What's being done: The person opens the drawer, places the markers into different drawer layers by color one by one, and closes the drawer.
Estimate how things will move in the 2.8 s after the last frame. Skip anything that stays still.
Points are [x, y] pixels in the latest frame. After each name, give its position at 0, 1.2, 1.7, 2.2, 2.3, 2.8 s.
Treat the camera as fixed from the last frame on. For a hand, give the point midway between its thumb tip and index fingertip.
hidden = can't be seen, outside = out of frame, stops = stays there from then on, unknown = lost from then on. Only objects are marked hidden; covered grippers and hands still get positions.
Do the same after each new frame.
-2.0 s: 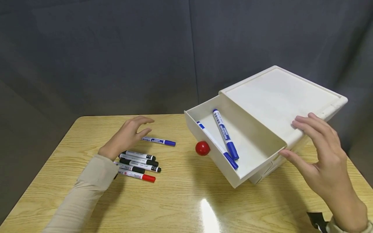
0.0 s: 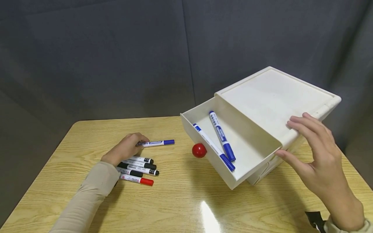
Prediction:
blue whiteboard marker: [155, 143] [155, 131] [152, 123] [160, 117] [164, 117] [184, 121]
left hand: [150, 143] [147, 131] [143, 124] [147, 118] [149, 117] [166, 115]

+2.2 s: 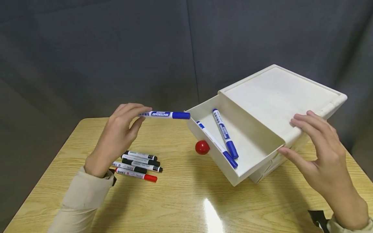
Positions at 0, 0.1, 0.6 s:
blue whiteboard marker: [164, 115] [167, 115] [188, 118]
left hand: [151, 115] [153, 114] [170, 112]

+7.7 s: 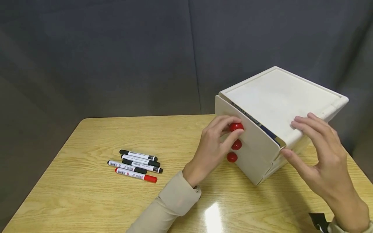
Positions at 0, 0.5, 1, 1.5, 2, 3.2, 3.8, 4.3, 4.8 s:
middle white drawer with red knob: [245, 150] [245, 150] [245, 150] [245, 150] [245, 149] [236, 150] [231, 153] stops
left hand: [240, 127] [242, 126] [237, 129] [236, 143] [236, 144] [221, 153] [210, 158] [206, 161] [204, 161]

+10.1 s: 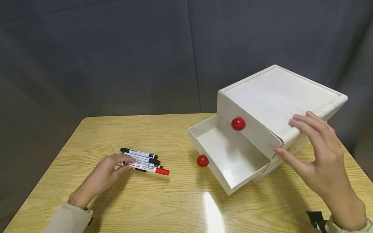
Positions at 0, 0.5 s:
red whiteboard marker: [145, 168] [154, 162]
left hand: [137, 162] [144, 155]

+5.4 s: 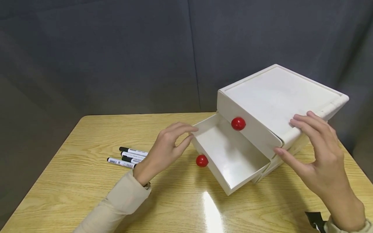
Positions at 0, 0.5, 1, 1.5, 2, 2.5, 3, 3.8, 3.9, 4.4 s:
middle white drawer with red knob: [227, 153] [227, 153] [227, 153] [228, 152] [231, 150] [235, 147] [239, 146] [244, 147] stops
left hand: [195, 133] [196, 142] [202, 155] [207, 160] [213, 155] [221, 150] [230, 145] [236, 141] stops

